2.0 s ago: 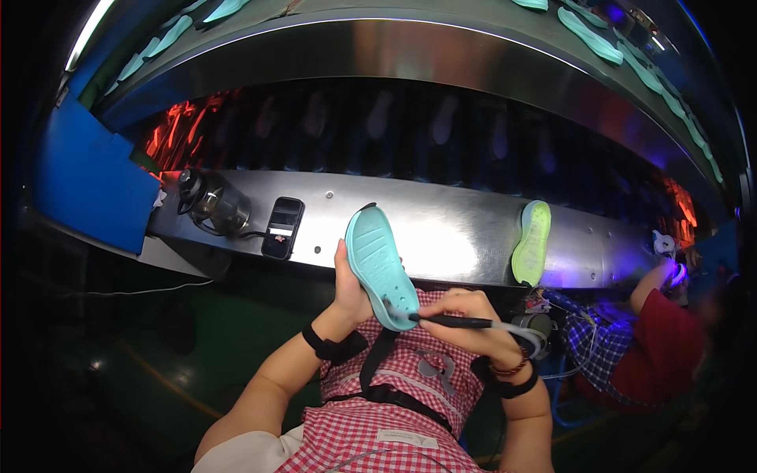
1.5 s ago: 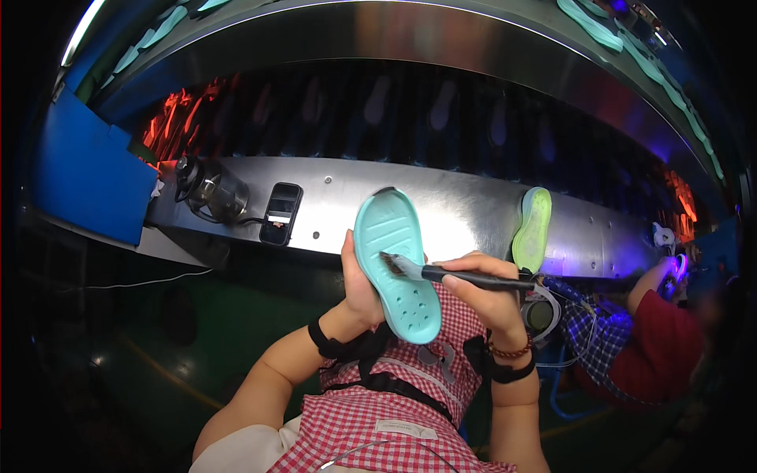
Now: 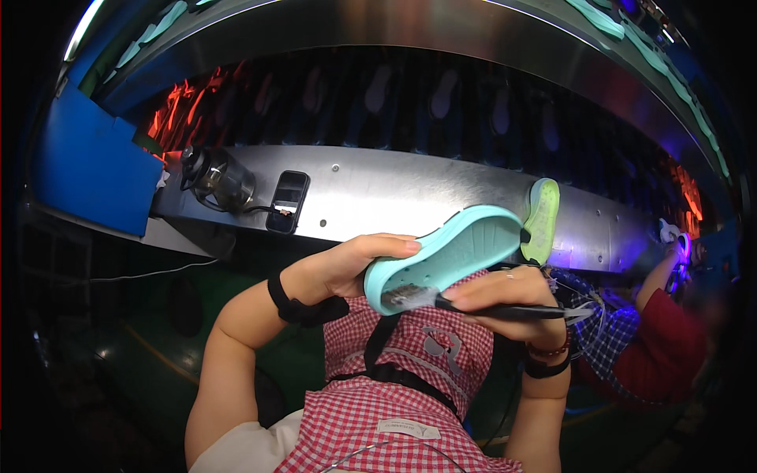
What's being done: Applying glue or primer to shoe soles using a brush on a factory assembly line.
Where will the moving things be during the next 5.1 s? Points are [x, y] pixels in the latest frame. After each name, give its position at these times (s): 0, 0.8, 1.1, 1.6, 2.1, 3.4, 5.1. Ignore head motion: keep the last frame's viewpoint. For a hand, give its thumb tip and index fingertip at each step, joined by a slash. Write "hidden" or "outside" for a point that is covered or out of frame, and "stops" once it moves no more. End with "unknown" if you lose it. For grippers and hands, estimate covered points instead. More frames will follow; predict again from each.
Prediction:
black-handled glue brush with tube: [475, 307] [479, 338] [465, 269] [445, 314] [454, 285] [474, 320] [499, 234]
turquoise shoe sole: [444, 257] [395, 254] [404, 248] [381, 235] [377, 212] [435, 260] outside
left hand: [413, 244]/[436, 253] [338, 195]/[385, 215] [356, 207]/[421, 210] [326, 203]/[395, 193] [313, 187]/[390, 176] [416, 235]/[435, 247] outside
right hand: [466, 321]/[462, 305] [476, 349]/[476, 334] [448, 276]/[449, 258] [424, 317]/[418, 299] [454, 297]/[450, 278] [460, 332]/[448, 320] [503, 237]/[500, 225]

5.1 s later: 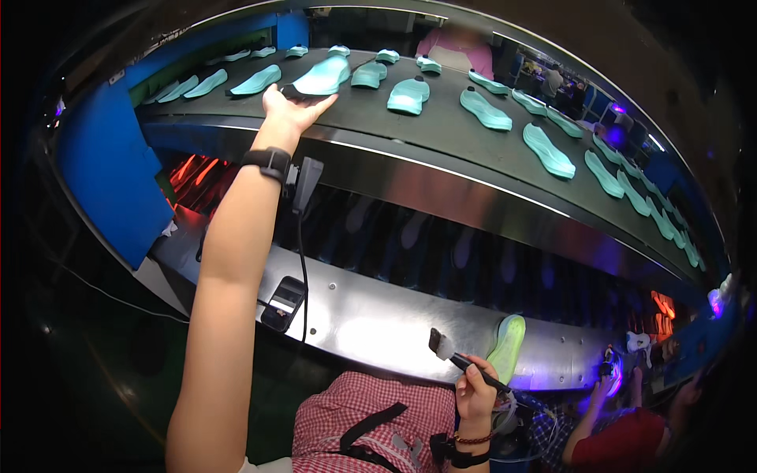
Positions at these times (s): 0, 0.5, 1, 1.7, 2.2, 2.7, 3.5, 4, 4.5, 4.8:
black-handled glue brush with tube: [470, 367] [481, 370] [489, 382] [487, 390] [507, 395] [518, 379] [450, 365] [434, 414] [446, 385] [442, 398]
turquoise shoe sole: [321, 77] [301, 88] stops
turquoise shoe sole: [369, 74] [369, 74] [369, 74] [369, 74] [458, 148] [398, 385] [401, 373] [377, 355] [387, 360] [366, 334]
turquoise shoe sole: [408, 96] [408, 96] [404, 87] [505, 133] [541, 156] [541, 156] [541, 156] [541, 156] hidden hidden
turquoise shoe sole: [485, 109] [485, 109] [485, 109] [542, 145] [581, 172] [581, 172] hidden hidden hidden hidden
left hand: [285, 76]/[318, 81] [422, 124]/[411, 106] [396, 103]/[376, 85] [500, 146]/[474, 138] [485, 160]/[474, 150] [392, 364]/[423, 378] [383, 338]/[428, 353] [357, 326]/[405, 340] [364, 334]/[417, 348] [334, 324]/[394, 325]
right hand: [473, 369]/[472, 360] [482, 369]/[482, 363] [488, 385]/[488, 378] [490, 391]/[489, 385] [508, 397]/[507, 389] [522, 385]/[526, 375] [449, 364]/[448, 355] [423, 420]/[419, 408] [435, 388]/[434, 379] [429, 405]/[432, 393]

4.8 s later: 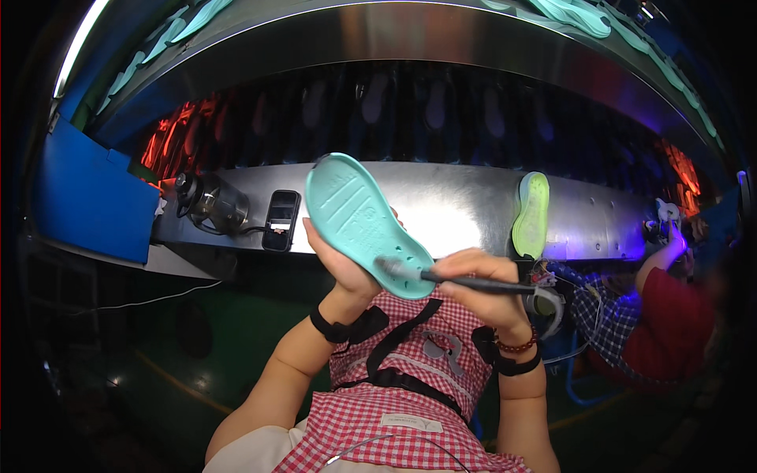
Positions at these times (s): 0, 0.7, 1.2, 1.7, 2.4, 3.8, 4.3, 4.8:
black-handled glue brush with tube: [455, 280] [449, 284] [461, 307] [482, 312] [440, 295] [432, 309] [432, 324] [456, 320]
turquoise shoe sole: [368, 226] [410, 207] [438, 266] [410, 272] [390, 263] [387, 206] [395, 196] [423, 274]
left hand: [306, 219]/[376, 200] [344, 225]/[396, 212] [402, 258]/[427, 263] [363, 249]/[395, 263] [334, 232]/[395, 222] [335, 226]/[368, 190] [337, 212]/[378, 183] [404, 248]/[427, 254]
right hand: [442, 293]/[440, 276] [444, 289]/[440, 272] [455, 320]/[447, 305] [475, 325]/[467, 310] [427, 297]/[427, 281] [423, 315]/[415, 297] [426, 342]/[414, 325] [455, 327]/[437, 319]

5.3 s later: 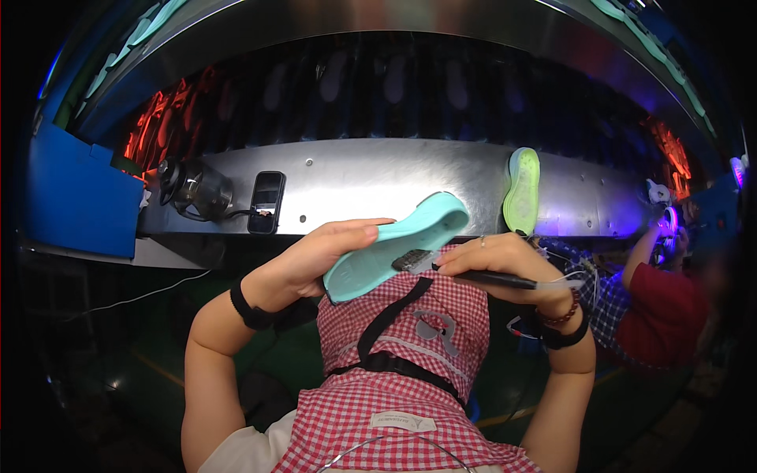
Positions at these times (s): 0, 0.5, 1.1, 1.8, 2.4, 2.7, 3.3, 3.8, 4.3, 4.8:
black-handled glue brush with tube: [466, 272] [446, 253] [438, 251] [504, 251] [500, 239] [513, 251] [462, 233] [424, 230] [434, 237] [461, 258]
turquoise shoe sole: [396, 247] [412, 220] [401, 211] [342, 149] outside stops
turquoise shoe sole: hidden hidden hidden outside outside outside [387, 234] [403, 245] [395, 246] [362, 218]
left hand: [379, 228]/[399, 229] [377, 216]/[407, 207] [366, 212]/[395, 203] [286, 172]/[334, 141] outside outside [377, 227]/[405, 215] [346, 213]/[394, 204] [334, 197]/[398, 195] [282, 187]/[358, 169]
right hand: [468, 284]/[453, 270] [437, 261]/[427, 247] [431, 253]/[427, 239] [522, 265]/[510, 241] [511, 243]/[504, 229] [519, 254]/[516, 239] [460, 235]/[456, 219] [407, 235]/[406, 221] [418, 247]/[414, 231] [447, 278]/[445, 254]

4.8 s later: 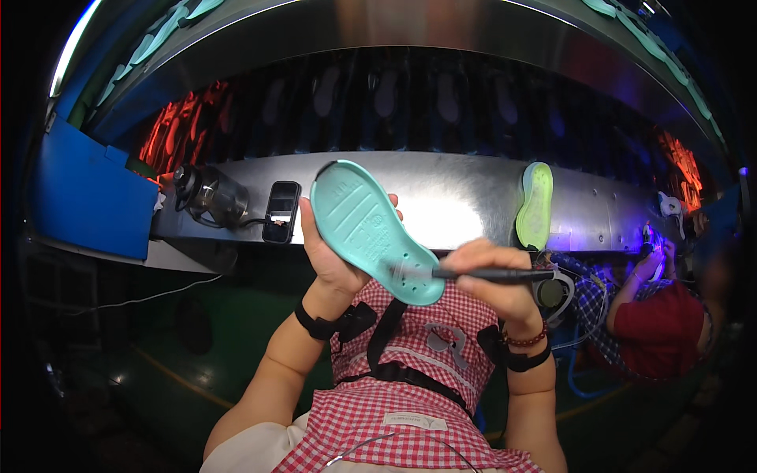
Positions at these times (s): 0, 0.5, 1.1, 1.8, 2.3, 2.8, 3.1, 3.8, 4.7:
black-handled glue brush with tube: [471, 273] [470, 289] [454, 283] [472, 306] [483, 312] [450, 318] [466, 302] [439, 294] [462, 310]
turquoise shoe sole: [375, 233] [357, 216] [426, 204] [419, 272] [376, 247] [373, 248] [359, 240] [381, 204] [421, 208]
left hand: [297, 199]/[372, 183] [262, 190]/[350, 162] [368, 218]/[410, 212] [391, 250]/[411, 265] [324, 204]/[376, 201] [314, 214]/[380, 201] [285, 216]/[353, 183] [328, 229]/[390, 200] [373, 206]/[414, 204]
right hand: [456, 292]/[455, 269] [457, 297]/[453, 280] [445, 295]/[438, 276] [469, 320]/[457, 308] [466, 323]/[464, 305] [437, 327]/[431, 309] [438, 314]/[433, 295] [437, 297]/[430, 283] [447, 327]/[438, 311]

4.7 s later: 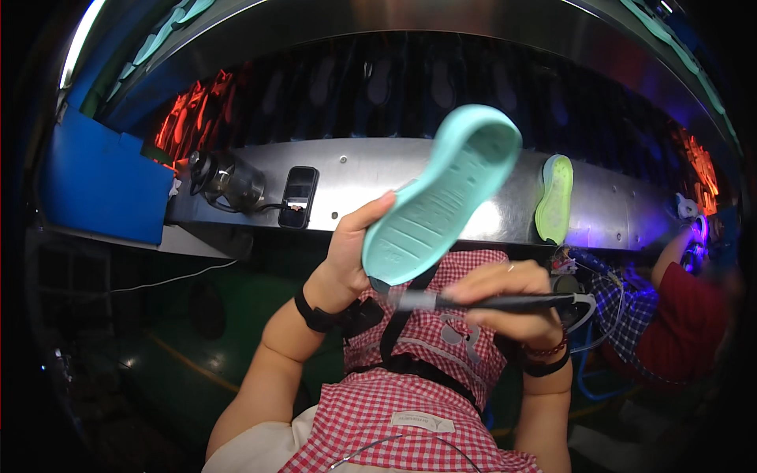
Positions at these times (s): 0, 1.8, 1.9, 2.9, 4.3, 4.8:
black-handled glue brush with tube: [479, 303] [534, 269] [550, 252] [520, 251] [535, 210] [551, 223]
turquoise shoe sole: [441, 195] [389, 175] [354, 120] hidden hidden hidden
turquoise shoe sole: hidden hidden hidden outside outside [427, 221]
left hand: [391, 192]/[433, 192] [334, 186]/[375, 178] [282, 132]/[346, 119] outside outside [411, 231]/[445, 217]
right hand: [462, 319]/[454, 303] [510, 278]/[503, 259] [566, 262]/[557, 246] [529, 255]/[524, 245] [554, 233]/[543, 224] [560, 232]/[554, 214]

